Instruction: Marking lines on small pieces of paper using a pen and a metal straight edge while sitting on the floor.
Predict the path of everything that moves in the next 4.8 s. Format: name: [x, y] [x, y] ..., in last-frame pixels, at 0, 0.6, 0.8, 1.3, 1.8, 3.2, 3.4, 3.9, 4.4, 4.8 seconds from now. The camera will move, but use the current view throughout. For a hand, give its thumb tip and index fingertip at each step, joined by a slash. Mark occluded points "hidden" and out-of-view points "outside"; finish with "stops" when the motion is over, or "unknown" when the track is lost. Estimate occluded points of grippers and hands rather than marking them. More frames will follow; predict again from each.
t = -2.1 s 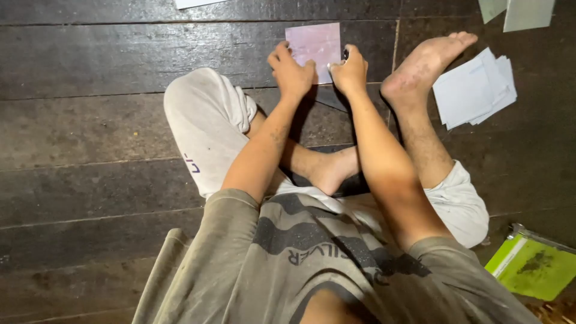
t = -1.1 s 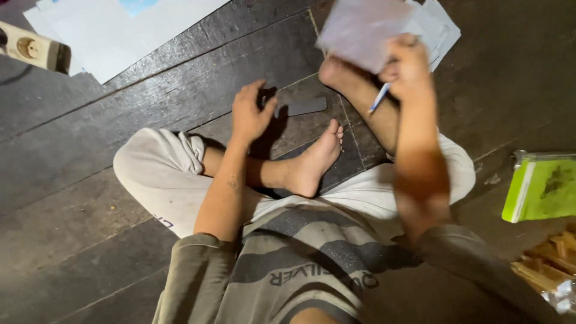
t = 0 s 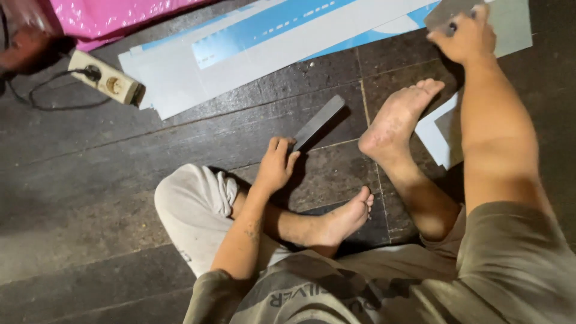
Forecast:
blue pen: [453, 28] [405, 79] [389, 97] [348, 141] [336, 152] [339, 123] [338, 121] [363, 141] [328, 166] [443, 126]
metal straight edge: [312, 127] [304, 125] [308, 117] [214, 104] [224, 106] [271, 115] [269, 113] [302, 93] stops
glossy translucent square sheet: [448, 18] [460, 33] [415, 57] [302, 117] [284, 123] [279, 119] [278, 119] [280, 121] [286, 129] hidden
grey-green translucent square sheet: [509, 24] [509, 24] [491, 32] [446, 50] [446, 50] [446, 50] [446, 50] [446, 50] hidden hidden
left hand: [296, 154]/[292, 141] [292, 153]/[287, 140] [296, 148]/[289, 137] [221, 140]/[211, 129] [226, 134]/[217, 123] [280, 140]/[265, 110] [280, 140]/[264, 109] [283, 134]/[250, 107] [282, 142]/[269, 120] [301, 145]/[285, 122]
right hand: [432, 36]/[453, 24] [457, 23]/[492, 6] unknown

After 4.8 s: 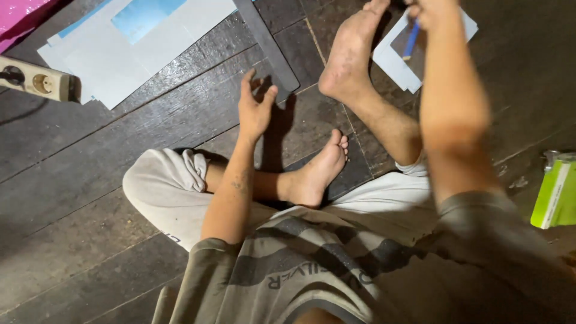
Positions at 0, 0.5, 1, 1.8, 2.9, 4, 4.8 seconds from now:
blue pen: [413, 34] [448, 14] [461, 7] outside hidden [329, 80] [304, 72]
metal straight edge: [266, 43] [266, 43] [266, 43] [266, 43] [273, 40] [307, 52] [281, 61]
glossy translucent square sheet: [414, 50] [418, 41] outside stops
pinkish-white square paper: hidden hidden hidden [443, 37] [235, 85] [258, 100] [242, 86]
left hand: [275, 90]/[254, 71] [276, 103]/[262, 87] [277, 104]/[264, 88] [278, 102]/[265, 86] [225, 104]/[205, 86] [281, 125]/[271, 90] [276, 100]/[245, 73]
right hand: [385, 16]/outside [430, 30]/[444, 16] outside [467, 1]/outside [269, 48]/[277, 28] [303, 60]/[306, 43] [288, 80]/[291, 59]

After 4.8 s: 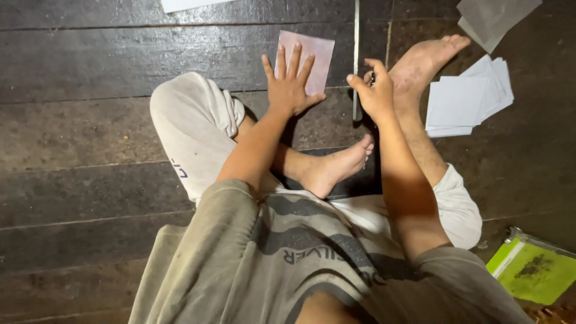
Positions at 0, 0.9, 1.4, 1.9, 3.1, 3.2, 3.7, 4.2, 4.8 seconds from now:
blue pen: [372, 81] [381, 65] [374, 49] [376, 51] [336, 46] [362, 45] [309, 43] [387, 47] [394, 105]
metal straight edge: [356, 59] [319, 48] [310, 32] [310, 33] [315, 28] [316, 28] [316, 29] [319, 29] [335, 83]
pinkish-white square paper: [304, 63] [305, 51] stops
left hand: [327, 93]/[311, 52] [321, 70]/[292, 41] [321, 71]/[294, 37] [288, 31]/[278, 20] [289, 26]/[274, 17] [290, 26]/[275, 17] [289, 26]/[275, 16] [292, 28]/[280, 12] [311, 88]/[317, 68]
right hand: [353, 80]/[365, 63] [331, 59]/[326, 39] [323, 39]/[319, 22] [322, 41]/[317, 19] [336, 41]/[344, 45] [360, 41]/[368, 45] [307, 38]/[317, 43] [388, 41]/[397, 43] [348, 96]/[350, 69]

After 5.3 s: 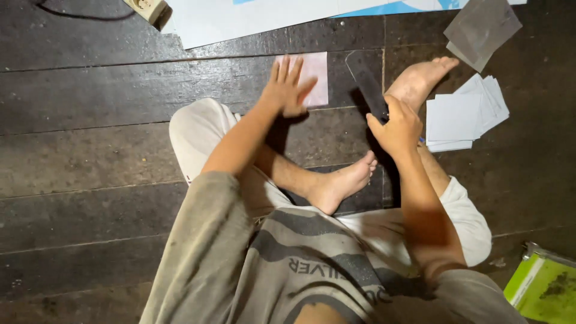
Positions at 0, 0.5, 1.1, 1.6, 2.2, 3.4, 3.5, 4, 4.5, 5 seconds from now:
blue pen: [419, 140] [382, 116] [378, 102] [383, 103] [396, 105] [374, 64] [374, 63] [340, 56] [315, 63] [358, 61]
metal straight edge: [368, 86] [366, 108] [360, 93] [365, 102] [344, 69] [312, 58] [310, 57] [322, 52] stops
pinkish-white square paper: [301, 79] [310, 100] [313, 80] [316, 81] [310, 76] stops
left hand: [307, 104]/[312, 76] [325, 127]/[330, 99] [341, 75]/[317, 52] [332, 104]/[317, 75] [317, 105]/[308, 80] [308, 88]/[302, 76] [298, 65]/[293, 60] [295, 58]/[280, 44] [296, 52]/[281, 44] [297, 52]/[281, 42]
right hand: [368, 118]/[382, 102] [360, 121]/[374, 106] [358, 106]/[374, 87] [362, 106]/[378, 89] [349, 88]/[354, 63] [320, 62]/[314, 45] [321, 61]/[315, 44] [343, 41]/[344, 48] [316, 61]/[326, 65] [362, 59]/[372, 65]

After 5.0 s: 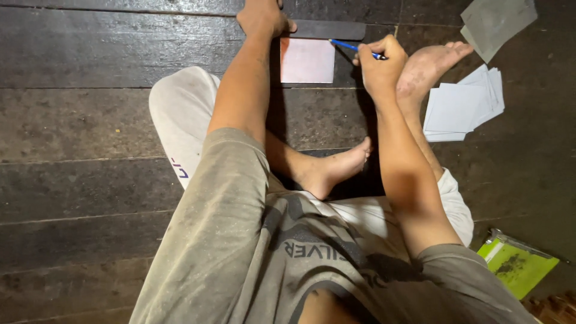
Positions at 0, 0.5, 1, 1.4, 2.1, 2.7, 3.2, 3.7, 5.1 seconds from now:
blue pen: [358, 50] [390, 67] [402, 80] [411, 89] [384, 73] [379, 79] [381, 82] [374, 82] outside
metal straight edge: [315, 29] [314, 41] [351, 99] [368, 85] [342, 69] [347, 69] [348, 76] [337, 80] [311, 23]
pinkish-white square paper: [308, 55] [308, 55] [305, 60] [301, 65] [300, 57] [296, 58] [299, 55] [299, 53] [303, 48]
left hand: [291, 29]/[275, 15] [295, 46]/[292, 32] [325, 72]/[323, 43] [301, 79]/[301, 55] [325, 64]/[304, 36] [317, 88]/[307, 53] [320, 75]/[311, 40] [318, 69]/[297, 38] [309, 68]/[293, 32]
right hand: [363, 48]/[373, 56] [386, 78]/[392, 61] [377, 110]/[374, 93] [381, 107]/[389, 95] [355, 94]/[364, 77] [355, 98]/[366, 83] [357, 102]/[365, 86] [348, 104]/[358, 85] [323, 30]/[317, 20]

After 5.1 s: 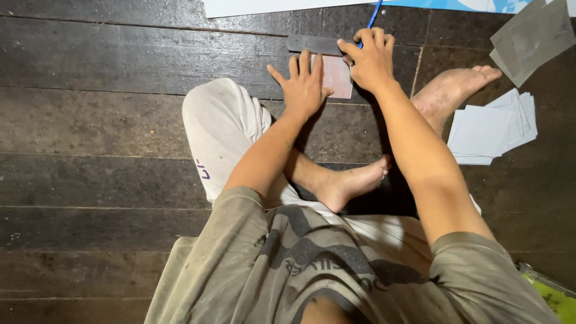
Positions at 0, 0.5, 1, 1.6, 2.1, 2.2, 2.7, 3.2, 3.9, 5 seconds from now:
blue pen: [371, 23] [368, 24] [369, 31] [337, 77] [343, 69] [354, 69] [407, 87] [417, 161] hidden [420, 124]
metal straight edge: [335, 46] [332, 45] [336, 52] [342, 49] [339, 49] [341, 48] [339, 52] [352, 120] [400, 111] [369, 67]
pinkish-white square paper: [325, 69] [323, 69] [327, 73] [327, 73] [327, 73] [327, 73] [327, 73] [327, 73] [316, 90] [322, 68]
left hand: [330, 89]/[316, 55] [330, 89]/[316, 53] [313, 44]/[310, 37] [314, 49]/[303, 32] [310, 48]/[302, 30] [311, 48]/[301, 29] [317, 60]/[309, 34] [324, 121]/[334, 100] [315, 111]/[320, 88] [332, 93]/[325, 59]
right hand: [346, 53]/[341, 44] [348, 56]/[340, 43] [344, 57]/[345, 41] [429, 88]/[496, 80] [350, 69]/[357, 71] [360, 70]/[368, 73] [414, 87]/[422, 83] [368, 146]/[376, 110] [400, 136]/[413, 118] [376, 97]/[387, 72]

